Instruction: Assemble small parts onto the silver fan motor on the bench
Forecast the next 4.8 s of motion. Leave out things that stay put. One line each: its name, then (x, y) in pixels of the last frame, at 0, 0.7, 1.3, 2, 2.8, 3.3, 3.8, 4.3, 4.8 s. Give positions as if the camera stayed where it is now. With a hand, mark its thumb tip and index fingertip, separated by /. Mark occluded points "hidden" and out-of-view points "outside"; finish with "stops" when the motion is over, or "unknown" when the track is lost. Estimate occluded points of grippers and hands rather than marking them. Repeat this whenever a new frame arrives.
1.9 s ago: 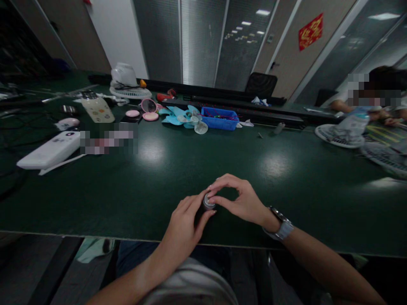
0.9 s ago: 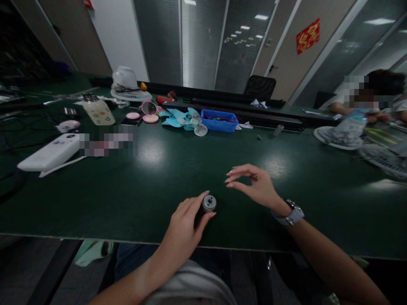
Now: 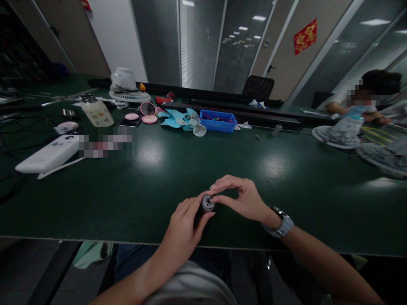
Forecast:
right hand: (212, 202)/(211, 193) (209, 203)/(208, 196) (210, 204)/(205, 197) (207, 203)/(206, 195) (226, 194)/(227, 188) (225, 194)/(222, 190) (207, 202)/(201, 198) (210, 205)/(202, 197) (208, 203)/(209, 202)

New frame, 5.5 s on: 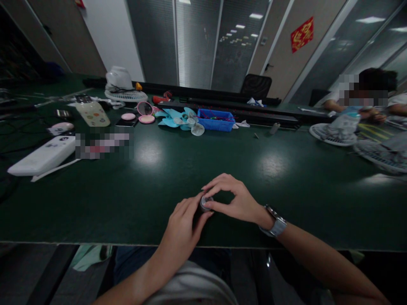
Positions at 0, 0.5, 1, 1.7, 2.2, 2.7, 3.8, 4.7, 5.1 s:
right hand: (206, 203)/(205, 199) (207, 206)/(207, 200) (209, 209)/(203, 201) (208, 201)/(204, 196) (205, 203)/(205, 199) (215, 184)/(214, 185) (202, 200)/(198, 192) (205, 201)/(197, 195) (201, 203)/(198, 189)

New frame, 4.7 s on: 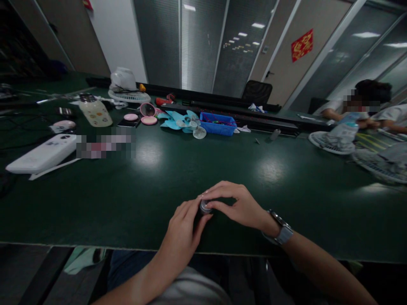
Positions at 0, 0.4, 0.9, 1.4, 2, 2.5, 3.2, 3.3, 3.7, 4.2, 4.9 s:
tiny dark screw: hidden hidden hidden (231, 186) (212, 189) hidden hidden hidden hidden hidden hidden
left hand: (207, 215)/(208, 201) (207, 215)/(208, 198) (207, 215)/(208, 199) (207, 214)/(207, 196) (208, 215)/(208, 196) (207, 215)/(209, 198) (203, 214)/(206, 198) (200, 214)/(203, 199) (199, 215)/(200, 193) unknown
right hand: (207, 206)/(199, 200) (202, 208)/(201, 193) (203, 206)/(201, 195) (233, 191)/(232, 179) (217, 199)/(215, 185) (207, 207)/(204, 201) (204, 205)/(203, 198) (201, 205)/(199, 199) (198, 205)/(200, 199) (207, 231)/(199, 188) (195, 227)/(196, 208)

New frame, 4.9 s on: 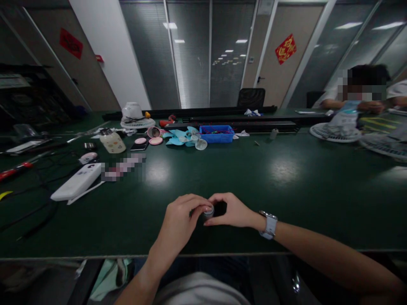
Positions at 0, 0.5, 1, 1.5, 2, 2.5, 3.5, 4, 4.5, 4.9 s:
left hand: (206, 206)/(213, 208) (186, 207)/(188, 208) (192, 208)/(194, 198) (209, 205)/(209, 188) (212, 212)/(207, 189) (209, 209)/(208, 181) (187, 212)/(182, 199) (197, 207)/(191, 192) (213, 205)/(211, 188) (212, 206)/(215, 191)

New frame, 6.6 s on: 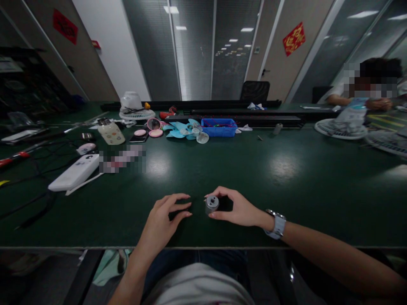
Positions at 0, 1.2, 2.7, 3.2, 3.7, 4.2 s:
small silver cylindrical fan motor: (212, 205) (213, 207) (212, 213) stops
tiny dark screw: hidden hidden hidden (191, 210) (205, 206) hidden
left hand: (188, 210)/(190, 198) (214, 203)/(213, 184) (190, 210)/(185, 202) (190, 212)/(190, 196) (199, 204)/(197, 191) (214, 206)/(214, 200)
right hand: (210, 217)/(208, 202) (209, 219)/(210, 205) (210, 232)/(210, 210) (211, 232)/(206, 209) (211, 231)/(207, 209) (210, 230)/(211, 212)

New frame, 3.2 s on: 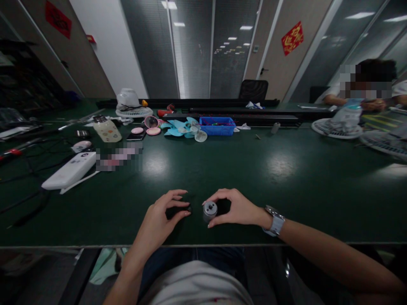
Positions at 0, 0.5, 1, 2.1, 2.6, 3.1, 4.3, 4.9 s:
tiny dark screw: (189, 208) (203, 205) hidden hidden hidden hidden hidden hidden
left hand: (188, 210)/(188, 194) (197, 202)/(195, 190) (212, 205)/(212, 199) (209, 208)/(211, 192) (209, 211)/(210, 187) (212, 213)/(205, 189) (211, 207)/(207, 190) (207, 203)/(202, 187)

